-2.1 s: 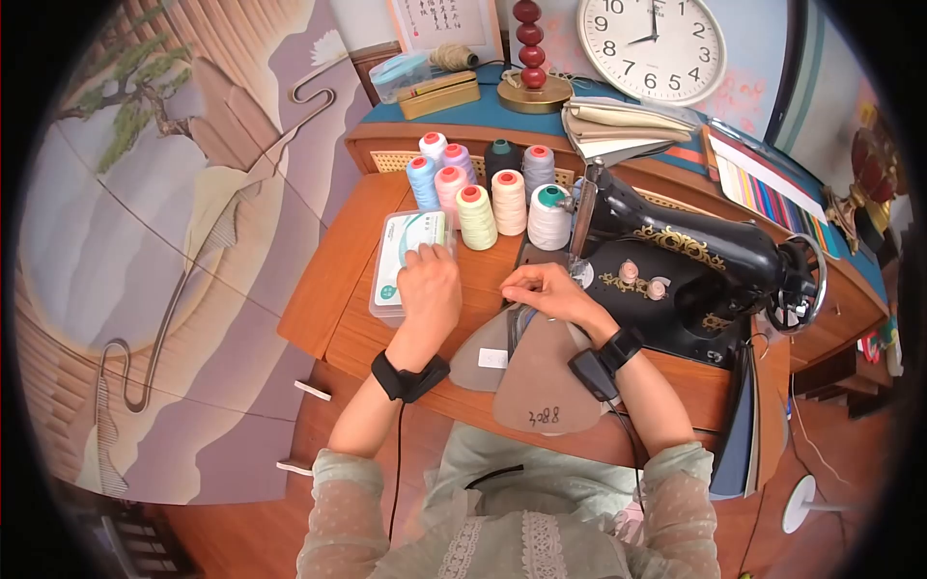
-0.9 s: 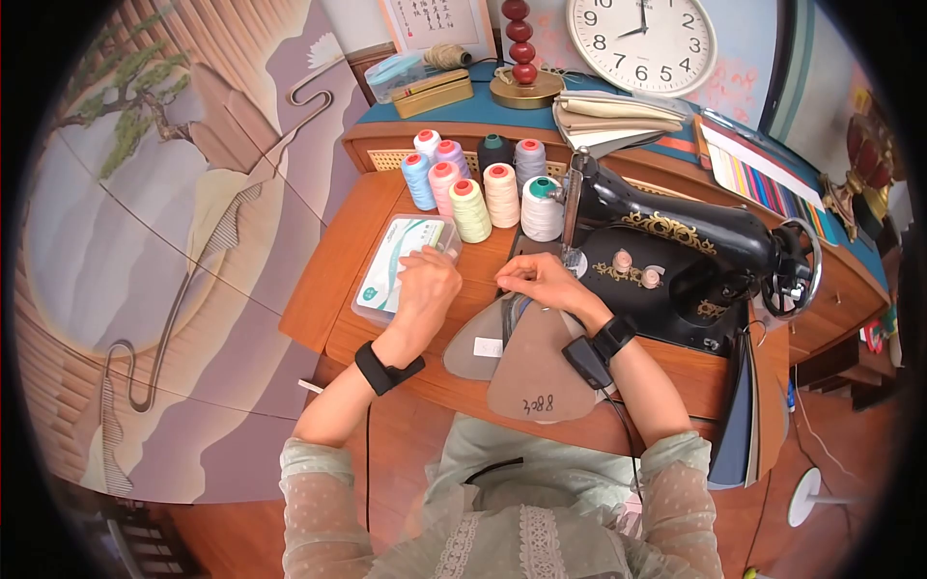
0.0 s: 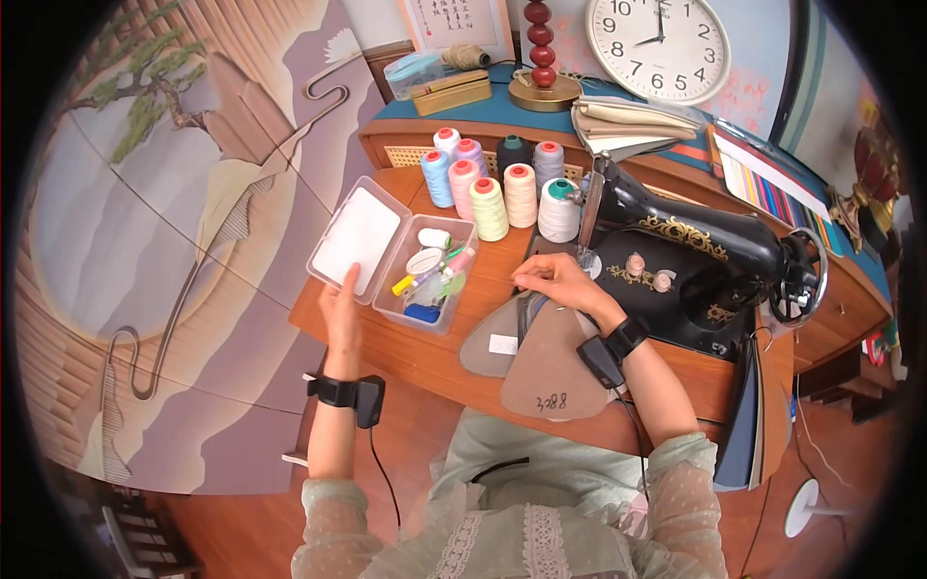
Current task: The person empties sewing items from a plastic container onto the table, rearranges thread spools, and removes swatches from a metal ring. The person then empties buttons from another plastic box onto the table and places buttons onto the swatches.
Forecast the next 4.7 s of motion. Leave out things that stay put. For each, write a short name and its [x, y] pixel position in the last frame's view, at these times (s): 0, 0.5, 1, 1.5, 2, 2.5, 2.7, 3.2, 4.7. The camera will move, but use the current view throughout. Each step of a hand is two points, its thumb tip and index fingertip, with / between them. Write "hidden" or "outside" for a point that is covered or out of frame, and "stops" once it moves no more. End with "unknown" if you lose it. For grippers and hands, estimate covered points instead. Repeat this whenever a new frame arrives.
clear plastic box with hinged lid: [397, 262] [376, 242] [401, 236] [441, 240] [468, 250] [482, 263] [481, 263] [453, 248] [386, 251]
small dark blue thread spool: [422, 313] [386, 301] hidden hidden hidden hidden hidden [433, 319] [433, 319]
small white thread spool: [435, 237] [406, 224] hidden hidden hidden hidden hidden hidden [479, 248]
slim pink thread spool: [461, 261] [428, 253] hidden hidden hidden hidden hidden hidden [453, 244]
round white case: [424, 261] [396, 246] [410, 241] [508, 263] stops
green-handled sewing tool: [452, 255] [424, 244] hidden hidden hidden hidden [453, 264] stops
yellow-handled sewing tool: [403, 285] [370, 265] [420, 279] [496, 301] [496, 301] hidden hidden hidden hidden
left hand: [353, 267]/[351, 259] [337, 249]/[344, 248] [378, 252]/[369, 228] [411, 269]/[405, 242] [433, 273]/[409, 246] [442, 281]/[424, 250] [444, 279]/[426, 247] [420, 270]/[400, 241] [341, 276]/[349, 288]

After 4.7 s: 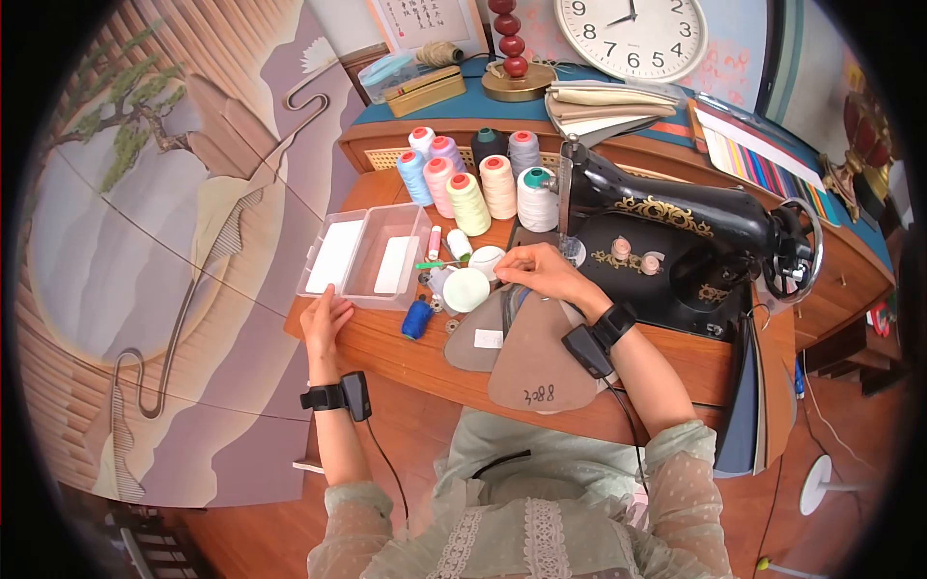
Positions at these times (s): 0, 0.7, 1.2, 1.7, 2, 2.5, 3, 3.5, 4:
clear plastic box with hinged lid: [368, 255] [390, 253] stops
left hand: [327, 283]/[337, 293] [388, 197]/[386, 165] [411, 185]/[414, 158] [429, 200]/[416, 169] [427, 200]/[412, 174] [429, 196]/[411, 175] [429, 196]/[409, 186] [421, 160]/[418, 151] [435, 158]/[454, 139]

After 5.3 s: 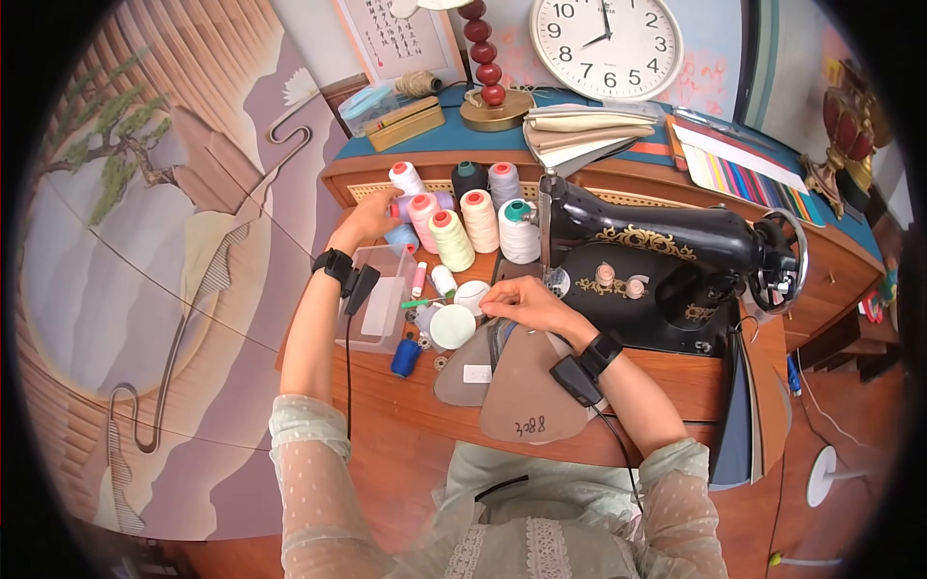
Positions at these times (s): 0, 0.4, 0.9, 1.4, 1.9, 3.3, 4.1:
pink thread cone: [423, 219] [426, 221] [418, 224] [415, 230] hidden [411, 239] [411, 239]
pale yellow-green thread cone: [450, 240] [450, 240] [450, 240] [450, 240] [456, 243] [492, 268] [492, 268]
left hand: [397, 220]/[402, 192] [420, 223]/[433, 192] [412, 236]/[414, 205] [414, 248]/[411, 212] [448, 247]/[457, 207] [480, 226]/[482, 192] [488, 190]/[501, 165]

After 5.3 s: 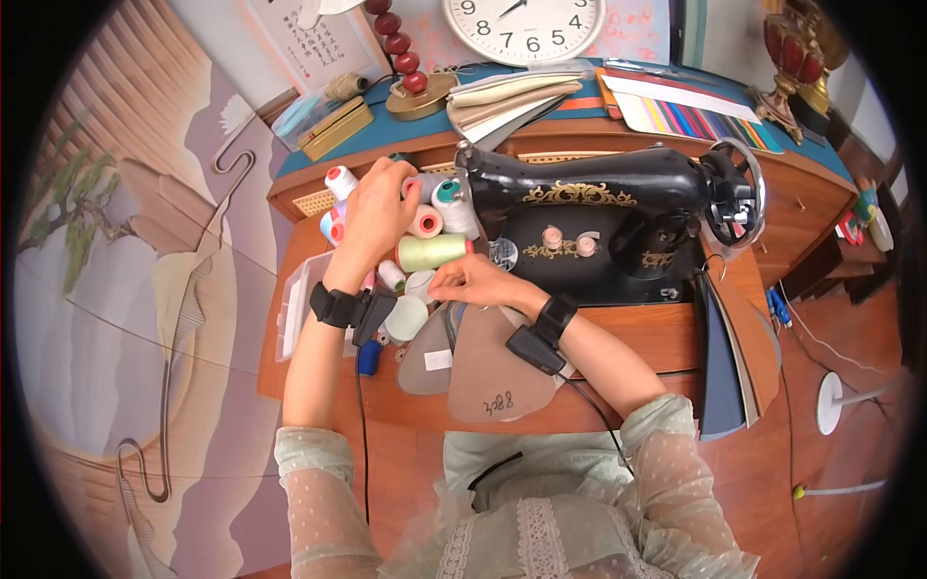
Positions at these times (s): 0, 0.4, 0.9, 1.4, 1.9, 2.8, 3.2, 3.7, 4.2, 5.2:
pale pink ribbon roll: [552, 237] [552, 237] [552, 238] [552, 238] [555, 249] [534, 251] [526, 259] [525, 263] [522, 249] [522, 249]
pale pink ribbon roll: [587, 245] [587, 245] hidden hidden hidden hidden [581, 241] [558, 230] [586, 242] [582, 243]
left hand: [416, 186]/[409, 174] [371, 244]/[365, 237] [439, 279]/[432, 277] [377, 279]/[374, 276] [397, 276]/[395, 274] [519, 262]/[515, 218] [520, 272]/[520, 264] [505, 273]/[506, 267] [469, 291]/[468, 283] [465, 338]/[456, 328]
right hand: [435, 295]/[434, 292] [431, 296]/[429, 291] [533, 265]/[530, 265] [543, 228]/[557, 231] [546, 237]/[551, 240] [568, 254]/[567, 249] [583, 240]/[583, 228] [558, 236]/[562, 231] [616, 240]/[612, 227] [514, 336]/[520, 305]

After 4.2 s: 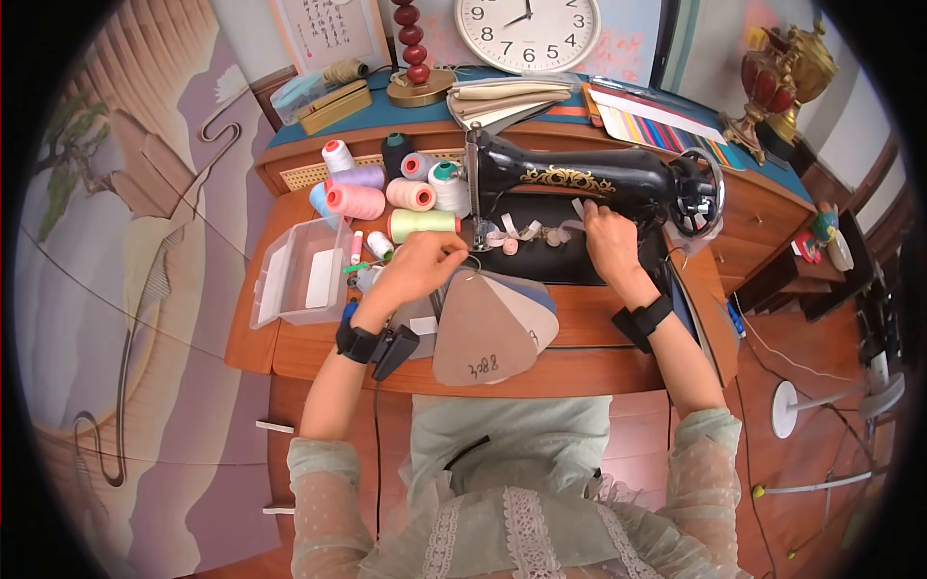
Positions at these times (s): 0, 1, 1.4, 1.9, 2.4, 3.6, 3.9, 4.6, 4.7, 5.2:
stack of triangular fabric swatches: [484, 326] [482, 327] [477, 325] [486, 311] [500, 298] [498, 300] stops
metal binder ring: [468, 265] [468, 265] [457, 257] [491, 246] [504, 240] [512, 250] [511, 254] [511, 257] [513, 259] [513, 269]
left hand: [463, 256]/[461, 251] [454, 303]/[444, 295] [458, 307]/[446, 297] [477, 249]/[465, 227] [496, 252]/[490, 237] [502, 264]/[495, 246] [500, 266]/[494, 246] [503, 261]/[498, 246] [504, 265]/[501, 252] [507, 269]/[503, 252]
right hand: [593, 226]/[590, 214] [500, 303]/[505, 276] [467, 272]/[480, 265] [505, 245]/[507, 244] [517, 241]/[513, 240] [525, 236]/[517, 242] [521, 243]/[512, 251] [529, 236]/[518, 246] [527, 238]/[518, 250] [518, 245]/[509, 252]

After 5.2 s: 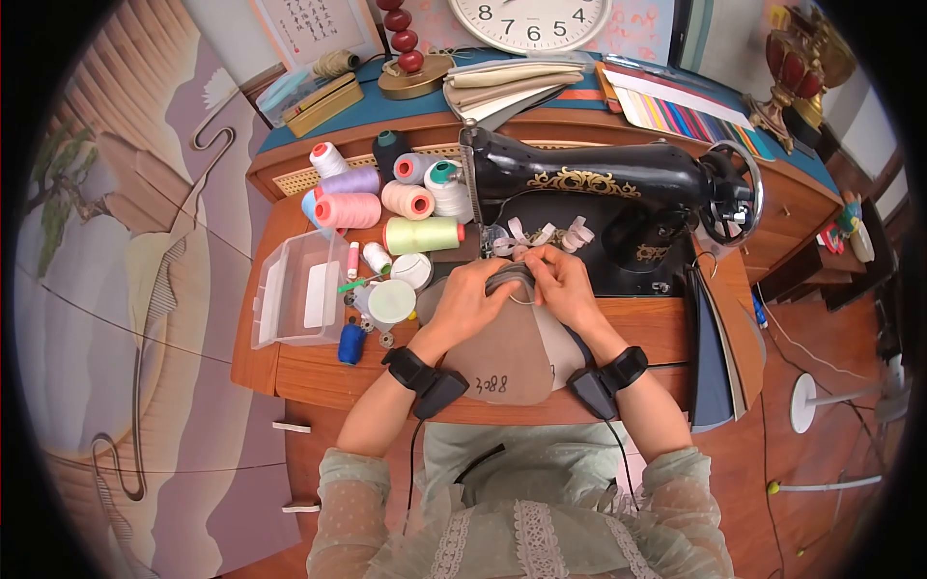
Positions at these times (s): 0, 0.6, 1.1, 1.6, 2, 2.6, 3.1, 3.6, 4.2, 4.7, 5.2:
stack of triangular fabric swatches: [503, 340] [514, 329] [515, 324] [516, 322] [518, 325] [518, 326] [520, 324] [500, 337] stops
metal binder ring: [523, 284] [526, 267] [524, 252] [524, 261] [523, 262] [525, 262] [525, 266] [523, 263] [524, 252] [519, 266] [537, 243]
left hand: [516, 286]/[511, 265] [510, 270]/[504, 257] [498, 259]/[492, 251] [501, 262]/[497, 255] [508, 265]/[502, 259] [505, 261]/[496, 262] [500, 257]/[490, 260] [486, 257]/[474, 240] [500, 266]/[508, 276] [499, 266]/[505, 280] [498, 259]/[508, 266]
right hand: [528, 257]/[519, 264] [553, 239]/[538, 243] [528, 261]/[534, 227] [534, 257]/[534, 225] [544, 250]/[530, 240] [538, 257]/[529, 235] [546, 252]/[534, 230] [547, 250]/[536, 228] [538, 258]/[539, 224] [533, 265]/[527, 240] [548, 252]/[547, 232]

